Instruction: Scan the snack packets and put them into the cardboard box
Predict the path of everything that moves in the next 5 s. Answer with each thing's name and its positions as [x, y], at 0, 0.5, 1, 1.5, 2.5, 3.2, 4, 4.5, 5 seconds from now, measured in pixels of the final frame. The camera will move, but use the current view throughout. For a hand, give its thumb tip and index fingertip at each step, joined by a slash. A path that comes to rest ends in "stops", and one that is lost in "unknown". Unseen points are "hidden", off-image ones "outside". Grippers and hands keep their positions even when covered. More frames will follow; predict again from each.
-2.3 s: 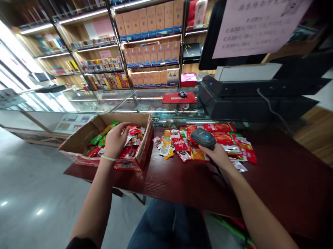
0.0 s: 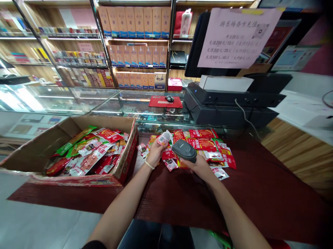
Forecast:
gray handheld barcode scanner: [185, 151] [191, 146] [190, 146] [200, 143] [216, 138] [208, 141] [189, 149] [191, 147] [191, 147]
small pink and white snack packet: [164, 138] [160, 124] [110, 138] hidden hidden hidden hidden hidden hidden
red snack packet: [178, 136] [178, 136] [178, 136] [178, 136] [184, 141] [160, 142] [156, 138] [152, 126] [90, 144]
left hand: [169, 146]/[165, 136] [158, 131]/[156, 122] [107, 138]/[110, 128] [132, 139]/[135, 132] [179, 149]/[185, 145] [152, 136]/[153, 138] [157, 136]/[155, 136] [153, 129]/[152, 127] [106, 140]/[108, 125]
right hand: [181, 159]/[181, 156] [185, 154]/[191, 162] [184, 154]/[191, 164] [194, 149]/[198, 159] [208, 143]/[210, 152] [200, 146]/[203, 155] [184, 159]/[184, 156] [186, 156]/[190, 160] [186, 155]/[191, 161]

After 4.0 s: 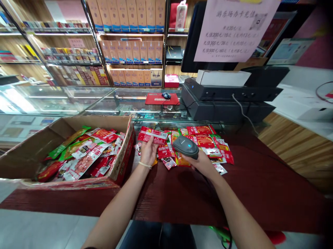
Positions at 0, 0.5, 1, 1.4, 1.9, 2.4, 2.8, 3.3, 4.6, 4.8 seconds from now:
gray handheld barcode scanner: [186, 147] [189, 145] [189, 145] [185, 147] [185, 147] [182, 150] [182, 148] [181, 151] [188, 145] [187, 145]
red snack packet: [153, 136] [149, 125] [82, 147] [79, 153] stops
small yellow snack packet: [150, 148] [150, 148] [150, 148] [150, 148] [150, 148] [148, 154] [148, 151] [155, 149] [100, 128] [100, 144]
left hand: [154, 135]/[152, 135] [149, 128]/[147, 126] [100, 141]/[101, 125] [123, 141]/[128, 133] [151, 156]/[152, 147] [154, 157]/[151, 150] [151, 148]/[150, 145] [155, 151]/[153, 145] [100, 140]/[103, 128] [100, 145]/[105, 134]
right hand: [182, 157]/[182, 154] [184, 154]/[188, 157] [184, 153]/[189, 159] [181, 155]/[186, 161] [179, 156]/[184, 159] [177, 158]/[179, 158] [177, 158]/[184, 163] [176, 160]/[177, 153] [182, 153]/[189, 162] [182, 153]/[188, 161]

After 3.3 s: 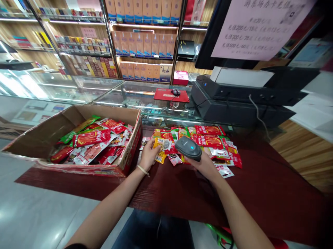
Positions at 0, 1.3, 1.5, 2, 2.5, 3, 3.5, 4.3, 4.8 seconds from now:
gray handheld barcode scanner: [189, 148] [197, 143] [196, 143] [197, 142] [197, 143] [194, 143] [183, 154] [193, 147] [193, 146]
small yellow snack packet: [162, 144] [112, 118] [110, 133] [108, 130] stops
small yellow snack packet: [161, 157] [161, 157] [161, 157] [161, 157] [162, 156] [158, 148] [157, 144] [163, 147] [86, 131]
left hand: [163, 146]/[160, 140] [113, 128]/[117, 116] [111, 134]/[116, 124] [161, 150]/[165, 146] [158, 160]/[165, 153] [161, 147]/[160, 143] [160, 146]/[159, 141] [166, 148]/[164, 144] [97, 131]/[103, 117]
right hand: [184, 156]/[184, 150] [190, 150]/[196, 160] [190, 150]/[195, 159] [190, 150]/[196, 159] [191, 150]/[196, 159] [188, 151]/[194, 158] [181, 165]/[180, 149] [187, 156]/[189, 160] [187, 155]/[194, 165]

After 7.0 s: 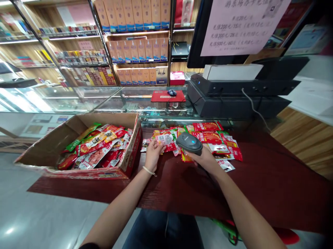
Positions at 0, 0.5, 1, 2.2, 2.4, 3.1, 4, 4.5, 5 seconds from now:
gray handheld barcode scanner: [189, 143] [187, 147] [192, 142] [198, 139] [201, 138] [200, 137] [195, 140] stops
small pink and white snack packet: [164, 139] [165, 140] [159, 135] hidden hidden hidden hidden hidden hidden
red snack packet: [168, 145] [168, 145] [168, 145] [168, 145] [172, 142] [164, 133] [166, 134] [124, 119] [102, 139]
left hand: [164, 143]/[162, 139] [166, 145]/[164, 139] [152, 137]/[151, 130] [172, 145]/[176, 136] [177, 152]/[174, 138] [158, 133]/[157, 130] [161, 134]/[159, 131] [120, 128]/[121, 116] [107, 138]/[109, 130]
right hand: [185, 152]/[188, 153] [183, 157]/[181, 153] [186, 152]/[191, 158] [192, 146]/[197, 153] [195, 145]/[199, 151] [194, 144]/[198, 152] [190, 147]/[194, 153] [190, 147]/[196, 156] unknown

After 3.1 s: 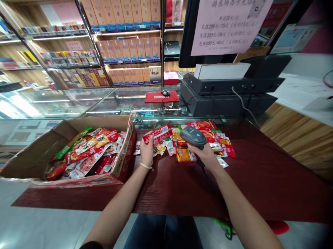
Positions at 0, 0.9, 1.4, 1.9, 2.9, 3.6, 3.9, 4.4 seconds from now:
gray handheld barcode scanner: [193, 137] [188, 140] [190, 139] [190, 139] [190, 138] [186, 141] [185, 142] [187, 140]
red snack packet: [157, 135] [160, 135] [109, 125] [90, 145] [87, 143] stops
orange and red snack packet: [151, 140] [151, 140] [151, 140] [151, 140] [159, 139] [161, 137] [161, 138] [160, 133]
left hand: [152, 135]/[151, 132] [154, 135]/[153, 132] [109, 134]/[109, 121] [98, 143]/[100, 135] [161, 144]/[161, 138] [158, 137]/[157, 134] [158, 137]/[157, 134] [160, 136]/[157, 130]

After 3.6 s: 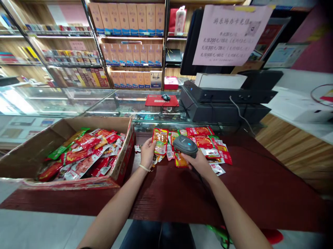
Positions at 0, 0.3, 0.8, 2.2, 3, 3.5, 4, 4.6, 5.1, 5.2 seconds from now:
gray handheld barcode scanner: [186, 146] [184, 146] [186, 144] [191, 143] [189, 145] [178, 152] [179, 151] [187, 145] stops
orange and red snack packet: [160, 141] [160, 141] [160, 137] [113, 156] stops
small yellow snack packet: hidden hidden hidden [159, 155] [158, 149] [154, 147] [155, 147] [140, 126] [93, 139] [93, 140]
left hand: [158, 141]/[157, 137] [158, 141]/[157, 137] [160, 140]/[157, 133] [163, 153]/[161, 147] [160, 147]/[159, 143] [155, 146]/[153, 142] [157, 146]/[154, 142] [138, 134]/[138, 123] [97, 135]/[102, 130] [100, 135]/[104, 131]
right hand: [181, 153]/[183, 155] [180, 155]/[181, 156] [182, 152]/[186, 158] [186, 150]/[190, 157] [183, 152]/[187, 157] [176, 162]/[174, 153] [178, 161]/[176, 157] [181, 154]/[184, 159] [181, 154]/[186, 161] [181, 153]/[187, 161]

